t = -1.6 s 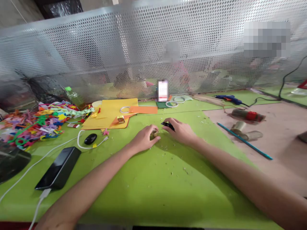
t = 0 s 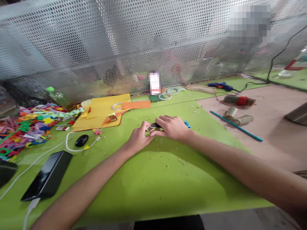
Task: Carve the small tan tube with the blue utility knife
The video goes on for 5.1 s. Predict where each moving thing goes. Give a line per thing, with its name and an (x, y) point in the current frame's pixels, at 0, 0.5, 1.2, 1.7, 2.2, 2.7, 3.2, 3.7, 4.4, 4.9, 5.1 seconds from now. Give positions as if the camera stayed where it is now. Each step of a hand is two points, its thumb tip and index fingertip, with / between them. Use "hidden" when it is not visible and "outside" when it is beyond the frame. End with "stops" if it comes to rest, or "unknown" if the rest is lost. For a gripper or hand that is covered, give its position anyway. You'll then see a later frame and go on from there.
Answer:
left hand: (157, 134)/(151, 128) (156, 133)/(151, 127) (156, 133)/(151, 128) (151, 128)/(147, 119) (147, 128)/(151, 124) (150, 127)/(153, 126) (152, 127)/(154, 125) (153, 127)/(154, 126) (151, 125)/(154, 129) stops

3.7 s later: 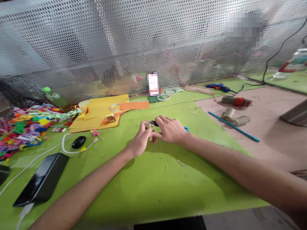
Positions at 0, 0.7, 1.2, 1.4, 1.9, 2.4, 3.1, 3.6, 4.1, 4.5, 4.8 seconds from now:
right hand: (149, 133)/(158, 126) (149, 132)/(157, 126) (149, 132)/(157, 125) (149, 132)/(157, 126) (149, 132)/(157, 127) (149, 132)/(158, 126) (149, 132)/(157, 126) (149, 132)/(157, 127) (151, 140)/(158, 128) (152, 143)/(157, 129) (152, 143)/(156, 129)

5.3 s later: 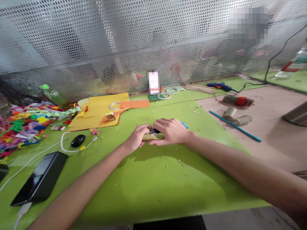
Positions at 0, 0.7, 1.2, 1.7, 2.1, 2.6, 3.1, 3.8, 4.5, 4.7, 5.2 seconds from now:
blue utility knife: (169, 128) (169, 127) (169, 127) (169, 125) (169, 124) (168, 124) (169, 125) (169, 125) (169, 124) (170, 124) (176, 118)
small tan tube: (152, 136) (151, 134) (152, 133) (151, 130) (150, 125) (150, 125) (149, 125) (149, 125) (150, 126) (150, 127) (154, 123)
left hand: (149, 130)/(152, 133) (149, 129)/(150, 132) (147, 127)/(150, 130) (146, 124)/(150, 124) (148, 125)/(152, 126) (151, 126)/(154, 125) (153, 127)/(153, 125) (153, 127)/(153, 124) (151, 126)/(153, 126) (151, 127)/(153, 127) (157, 124)/(157, 125)
right hand: (151, 145)/(153, 129) (149, 142)/(156, 127) (150, 139)/(157, 127) (150, 133)/(157, 124) (150, 131)/(159, 123) (151, 128)/(159, 124) (152, 127)/(158, 123) (152, 126)/(159, 123) (151, 127)/(159, 122) (151, 128)/(159, 122) (153, 126)/(161, 118)

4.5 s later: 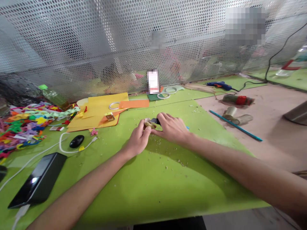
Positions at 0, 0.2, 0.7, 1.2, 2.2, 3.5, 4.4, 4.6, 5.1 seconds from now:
blue utility knife: (169, 124) (170, 124) (175, 118) (173, 117) (164, 117) stops
left hand: (150, 127)/(152, 126) (150, 127)/(153, 127) (156, 124)/(157, 125) (157, 124)/(155, 126) (149, 121)/(148, 123) (151, 122)/(150, 122) (151, 120)/(150, 120) (147, 118)/(150, 121) (150, 118)/(152, 123)
right hand: (150, 127)/(159, 122) (150, 128)/(158, 122) (153, 126)/(161, 117) (153, 126)/(160, 117) (146, 124)/(153, 116) stops

